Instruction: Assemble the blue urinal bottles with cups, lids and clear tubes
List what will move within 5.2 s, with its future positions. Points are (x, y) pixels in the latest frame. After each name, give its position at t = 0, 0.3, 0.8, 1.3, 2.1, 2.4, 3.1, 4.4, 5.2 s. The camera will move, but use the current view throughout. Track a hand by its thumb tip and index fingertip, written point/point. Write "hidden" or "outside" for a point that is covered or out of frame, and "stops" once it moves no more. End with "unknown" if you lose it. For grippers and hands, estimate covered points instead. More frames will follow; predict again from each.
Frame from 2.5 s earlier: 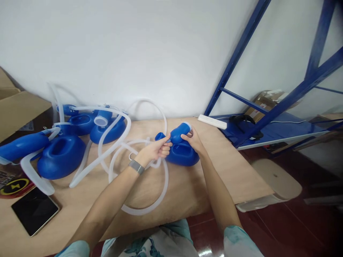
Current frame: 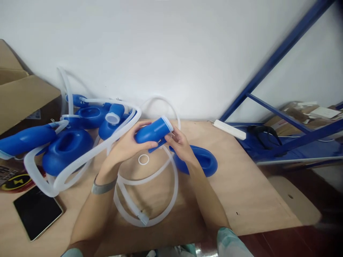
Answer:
blue urinal cup with handle and spout: (152, 132) (149, 131) (134, 140) (135, 150) (158, 144) (155, 145) (150, 141) (137, 148) (145, 158)
white gasket ring: (144, 159) (144, 159) (144, 159) (145, 160) (178, 139) (176, 140) (168, 133) (156, 146) (174, 146)
translucent cup lid: (167, 124) (164, 122) (155, 144) hidden hidden hidden hidden hidden (156, 147)
left hand: (159, 142)/(152, 123) (154, 137)/(149, 123) (140, 144)/(132, 139) (139, 155)/(137, 146) (161, 157)/(163, 133) (160, 158)/(161, 134) (154, 150)/(155, 130) (138, 157)/(141, 139) (154, 160)/(158, 143)
right hand: (164, 137)/(164, 120) (163, 133)/(163, 128) (153, 147)/(152, 140) (144, 162)/(144, 162) (170, 138)/(167, 132) (170, 135)/(171, 144) (161, 130)/(160, 133) (146, 146)/(151, 151) (175, 151)/(174, 152)

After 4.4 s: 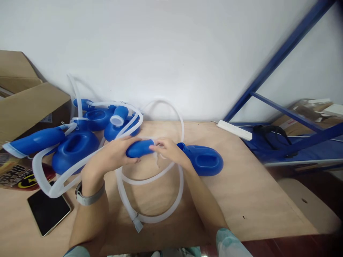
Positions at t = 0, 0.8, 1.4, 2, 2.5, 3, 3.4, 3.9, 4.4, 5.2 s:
blue urinal cup with handle and spout: (140, 148) (148, 158) (143, 160) (143, 160) (148, 156) (144, 157) (159, 164) (150, 159) (160, 170) (161, 169)
white gasket ring: (159, 146) (176, 147) (185, 148) (187, 151) (188, 145) stops
white gasket ring: hidden (164, 153) (164, 153) (164, 153) (164, 153) (163, 154) (182, 156) (168, 159) (166, 156) (175, 163)
left hand: (141, 157)/(144, 140) (157, 160)/(161, 144) (186, 151)/(185, 146) (193, 152)/(196, 145) (161, 156)/(162, 144) (145, 165)/(141, 149) (160, 172)/(157, 154) (153, 165)/(149, 153) (159, 176)/(159, 160) (161, 175)/(161, 160)
right hand: (149, 146)/(154, 151) (177, 151)/(177, 152) (195, 159)/(194, 145) (197, 161)/(197, 148) (201, 154)/(202, 147) (164, 155)/(162, 157) (172, 149)/(169, 150) (165, 151)/(163, 145) (170, 143)/(155, 155) (185, 155)/(164, 151)

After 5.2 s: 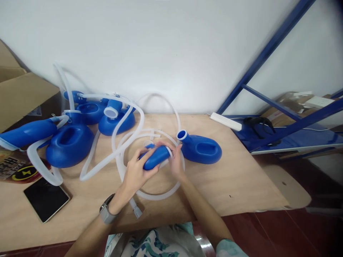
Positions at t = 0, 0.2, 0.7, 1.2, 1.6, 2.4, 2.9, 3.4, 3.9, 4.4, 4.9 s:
blue urinal cup with handle and spout: (156, 158) (158, 158) (157, 159) (133, 154) (143, 154) (147, 161) (149, 164) (149, 161) (154, 166) (157, 167) (145, 160)
white gasket ring: (169, 151) (170, 151) (169, 152) (142, 147) (153, 147) hidden hidden hidden hidden hidden hidden
translucent cup lid: hidden hidden hidden (150, 145) (156, 147) (160, 151) (163, 155) (161, 150) (167, 156) (158, 149) (149, 143)
left hand: (156, 163)/(156, 149) (158, 164)/(158, 149) (158, 163)/(157, 150) (135, 157)/(129, 146) (146, 159)/(142, 147) (155, 163)/(149, 151) (152, 167)/(150, 155) (152, 165)/(147, 152) (158, 167)/(154, 156) (163, 168)/(159, 156) (143, 155)/(148, 151)
right hand: (178, 143)/(158, 141) (181, 142)/(158, 142) (176, 144)/(156, 141) (151, 151)/(148, 146) (159, 148)/(159, 146) (154, 160)/(155, 151) (164, 174)/(156, 145) (163, 151)/(152, 144) (173, 157)/(154, 139) (170, 179)/(165, 142) (183, 155)/(178, 130)

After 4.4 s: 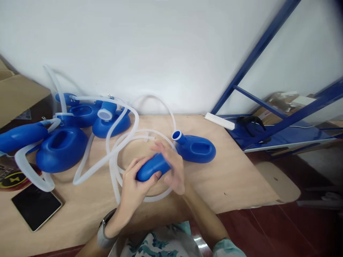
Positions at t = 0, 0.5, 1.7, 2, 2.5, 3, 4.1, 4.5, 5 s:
blue urinal cup with handle and spout: (153, 168) (144, 168) (138, 166) (137, 166) (138, 164) (137, 164) (156, 154) (158, 151) (158, 151)
blue urinal bottle: (196, 148) (196, 148) (196, 148) (196, 148) (196, 148) (196, 148) (192, 148) (192, 148) (188, 149)
long clear tube with cap: (170, 189) (170, 189) (170, 189) (170, 189) (170, 189) (170, 189) (170, 189) (190, 171) (196, 173)
translucent cup lid: (152, 150) (144, 144) (147, 148) (145, 146) (149, 144) (147, 145) (162, 150) stops
left hand: (158, 168)/(154, 157) (138, 156)/(143, 152) (134, 153)/(147, 160) (133, 152)/(146, 160) (134, 150)/(147, 158) (132, 152)/(139, 157) (149, 150)/(150, 144) (148, 138)/(148, 134) (168, 142)/(174, 134)
right hand: (164, 178)/(158, 142) (176, 155)/(172, 130) (164, 155)/(157, 153) (162, 158)/(153, 156) (164, 155)/(158, 153) (166, 163)/(155, 155) (191, 144)/(190, 137) (191, 146)/(195, 135) (187, 148)/(191, 137)

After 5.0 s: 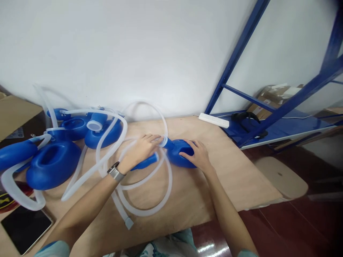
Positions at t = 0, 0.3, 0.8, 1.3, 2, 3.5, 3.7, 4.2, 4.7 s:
blue urinal bottle: (181, 153) (182, 153) (182, 154) (184, 154) (184, 155) (186, 156) (186, 156) (191, 153) (195, 150)
long clear tube with cap: (170, 180) (174, 180) (175, 192) (173, 182) (168, 175) (168, 173) (169, 173) (174, 177) (178, 165)
left hand: (159, 147)/(164, 139) (165, 148)/(166, 139) (171, 151)/(166, 133) (173, 148)/(171, 135) (170, 139)/(172, 142) (173, 150)/(175, 151) (173, 150)/(176, 151) (129, 156)/(128, 146) (119, 192)/(127, 181)
right hand: (179, 151)/(183, 139) (179, 152)/(183, 140) (178, 153)/(183, 141) (178, 154)/(183, 142) (173, 138)/(177, 142) (173, 146)/(173, 141) (174, 144)/(174, 140) (180, 143)/(182, 136) (189, 134)/(193, 130)

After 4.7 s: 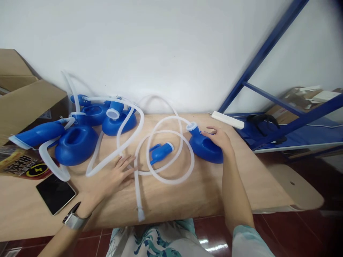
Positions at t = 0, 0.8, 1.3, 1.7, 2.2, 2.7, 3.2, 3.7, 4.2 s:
blue urinal cup with handle and spout: (161, 153) (179, 148) (189, 152) (184, 154) (180, 159) (174, 160) (183, 148) (181, 157) (179, 161)
long clear tube with cap: (192, 158) (147, 146) (150, 142) (150, 142) (150, 143) (148, 146) (150, 142) (150, 145) (150, 147)
translucent cup lid: (170, 146) hidden hidden hidden hidden hidden (200, 145) (200, 151) (197, 153)
left hand: (132, 177)/(139, 169) (141, 164)/(147, 157) (150, 161)/(158, 155) (155, 167)/(161, 156) (159, 165)/(154, 174) (162, 162)/(155, 177) (153, 162)/(153, 161) (153, 163)/(162, 168) (162, 168)/(161, 179)
right hand: (202, 130)/(206, 128) (177, 154)/(180, 139) (188, 157)/(191, 142) (184, 159)/(185, 144) (184, 162)/(180, 154) (181, 157)/(172, 159) (185, 152)/(186, 144) (186, 158)/(180, 157) (183, 162)/(175, 169)

